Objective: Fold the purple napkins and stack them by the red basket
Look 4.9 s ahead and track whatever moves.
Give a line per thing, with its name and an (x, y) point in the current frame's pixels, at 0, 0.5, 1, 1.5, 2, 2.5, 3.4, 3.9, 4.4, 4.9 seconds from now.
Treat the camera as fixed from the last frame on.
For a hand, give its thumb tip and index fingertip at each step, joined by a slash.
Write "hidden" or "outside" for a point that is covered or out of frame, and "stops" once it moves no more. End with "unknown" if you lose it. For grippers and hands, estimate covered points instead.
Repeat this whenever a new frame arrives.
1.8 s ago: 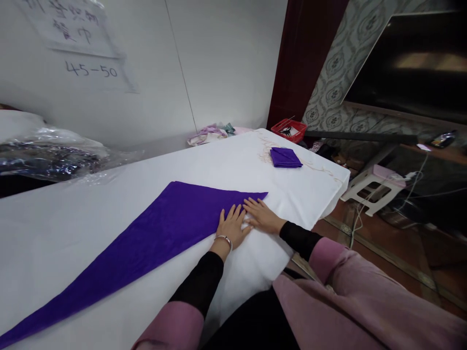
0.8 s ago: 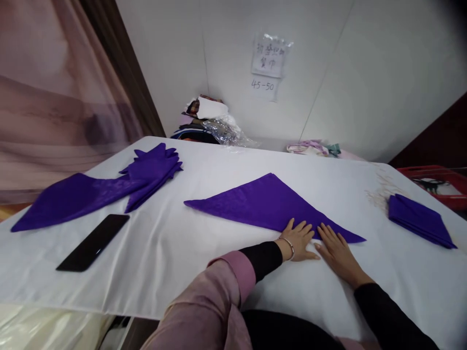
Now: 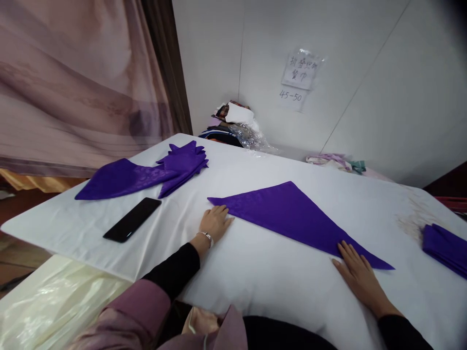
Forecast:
left hand: (232, 218)/(231, 210) (214, 202)/(210, 206) (208, 199)/(208, 201) (239, 204)/(242, 199) (290, 226)/(284, 212) (293, 230)/(282, 212) stops
right hand: (336, 262)/(337, 245) (335, 262)/(337, 245) (335, 261)/(336, 244) (333, 257)/(333, 242) (331, 247)/(333, 237) (299, 233)/(304, 223) (360, 256)/(364, 245) (297, 236)/(297, 224) (325, 246)/(324, 233) (297, 236)/(295, 223)

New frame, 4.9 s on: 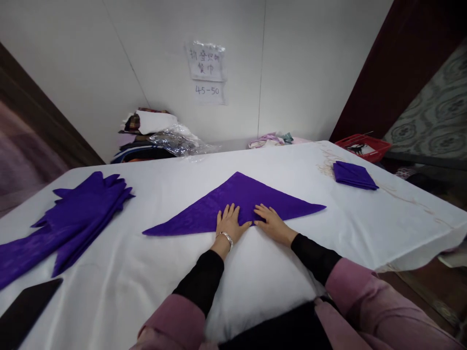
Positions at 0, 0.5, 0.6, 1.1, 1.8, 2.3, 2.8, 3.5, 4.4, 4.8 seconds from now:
left hand: (250, 221)/(239, 207) (244, 223)/(234, 207) (237, 224)/(227, 207) (215, 223)/(207, 212) (228, 235)/(233, 228) (202, 233)/(205, 235) (158, 233)/(160, 235) (226, 226)/(222, 230) (157, 225)/(160, 227) (218, 227)/(218, 228)

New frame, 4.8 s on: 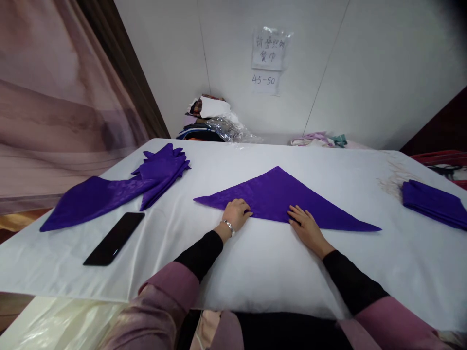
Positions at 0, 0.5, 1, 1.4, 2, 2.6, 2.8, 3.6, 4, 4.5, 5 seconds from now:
purple cloth napkin: (277, 198) (278, 198) (277, 198) (271, 199) (262, 206) (262, 198) (262, 198) (260, 199) (261, 202) (264, 206) (260, 206)
left hand: (253, 212)/(252, 212) (201, 198)/(200, 198) (206, 197)/(200, 200) (203, 205)/(197, 210) (230, 218)/(227, 206) (244, 228)/(242, 209) (243, 228)/(243, 208) (245, 227)/(243, 208) (237, 215)/(235, 203) (225, 213)/(218, 220) (231, 219)/(226, 208)
right hand: (292, 220)/(286, 213) (291, 220)/(285, 213) (291, 220)/(285, 213) (287, 223)/(285, 212) (291, 233)/(284, 221) (324, 233)/(320, 215) (337, 232)/(333, 214) (364, 219)/(364, 217) (365, 222)/(365, 224) (368, 211)/(367, 213) (261, 254)/(257, 224)

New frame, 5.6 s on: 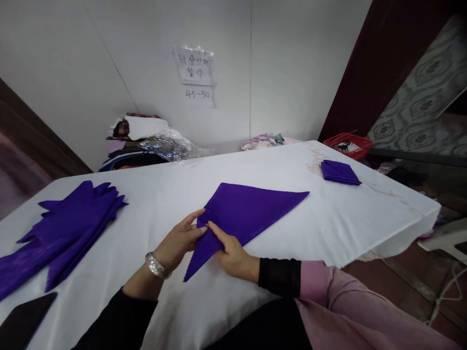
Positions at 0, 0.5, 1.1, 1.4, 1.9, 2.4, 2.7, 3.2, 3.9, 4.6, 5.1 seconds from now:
purple cloth napkin: (233, 214) (247, 207) (258, 203) (259, 208) (260, 208) (261, 207) (261, 208) (261, 209) (265, 205) (263, 209) (260, 211)
left hand: (210, 225)/(207, 210) (209, 196)/(215, 196) (238, 185)/(235, 187) (237, 187)/(234, 189) (239, 185)/(238, 187) (241, 184)/(238, 186) (239, 184)/(238, 184) (262, 200)/(261, 192) (270, 214)/(269, 202) (233, 187)/(226, 182) (223, 196)/(221, 199)
right hand: (210, 251)/(207, 222) (244, 214)/(239, 207) (285, 186)/(283, 187) (292, 195)/(293, 193) (297, 193)/(299, 194) (304, 194)/(306, 196) (306, 195)/(306, 198) (306, 194)/(308, 196) (275, 208)/(273, 196) (281, 208)/(281, 197) (287, 200)/(286, 191)

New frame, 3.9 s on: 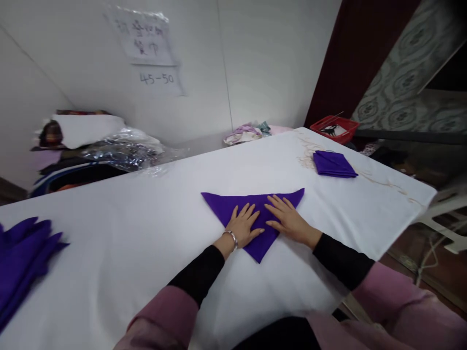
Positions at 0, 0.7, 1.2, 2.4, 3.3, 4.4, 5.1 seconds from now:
purple cloth napkin: (256, 217) (254, 220) (252, 224) (235, 229) (244, 240) stops
left hand: (264, 230)/(261, 212) (216, 197)/(208, 191) (204, 212)/(203, 216) (267, 269)/(267, 245) (264, 267)/(265, 247) (265, 269)/(266, 246) (243, 265)/(244, 254)
right hand: (269, 222)/(265, 206) (275, 217)/(273, 202) (281, 206)/(279, 194) (273, 188)/(273, 191) (261, 252)/(250, 227) (266, 191)/(263, 180) (274, 277)/(269, 269)

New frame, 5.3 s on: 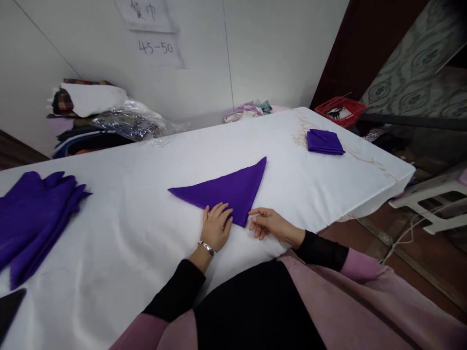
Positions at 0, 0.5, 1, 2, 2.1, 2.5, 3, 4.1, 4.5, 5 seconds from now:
left hand: (230, 218)/(233, 211) (245, 236)/(247, 220) (245, 236)/(246, 221) (259, 216)/(253, 199) (259, 217)/(253, 199) (259, 219)/(253, 201) (259, 220)/(254, 201) (259, 220)/(253, 202) (261, 194)/(257, 187) (266, 198)/(263, 185)
right hand: (251, 219)/(249, 215) (249, 231)/(242, 218) (252, 211)/(246, 208) (257, 187)/(251, 181) (256, 185)/(251, 178) (255, 177)/(252, 169) (256, 173)/(255, 164) (264, 163)/(261, 163) stops

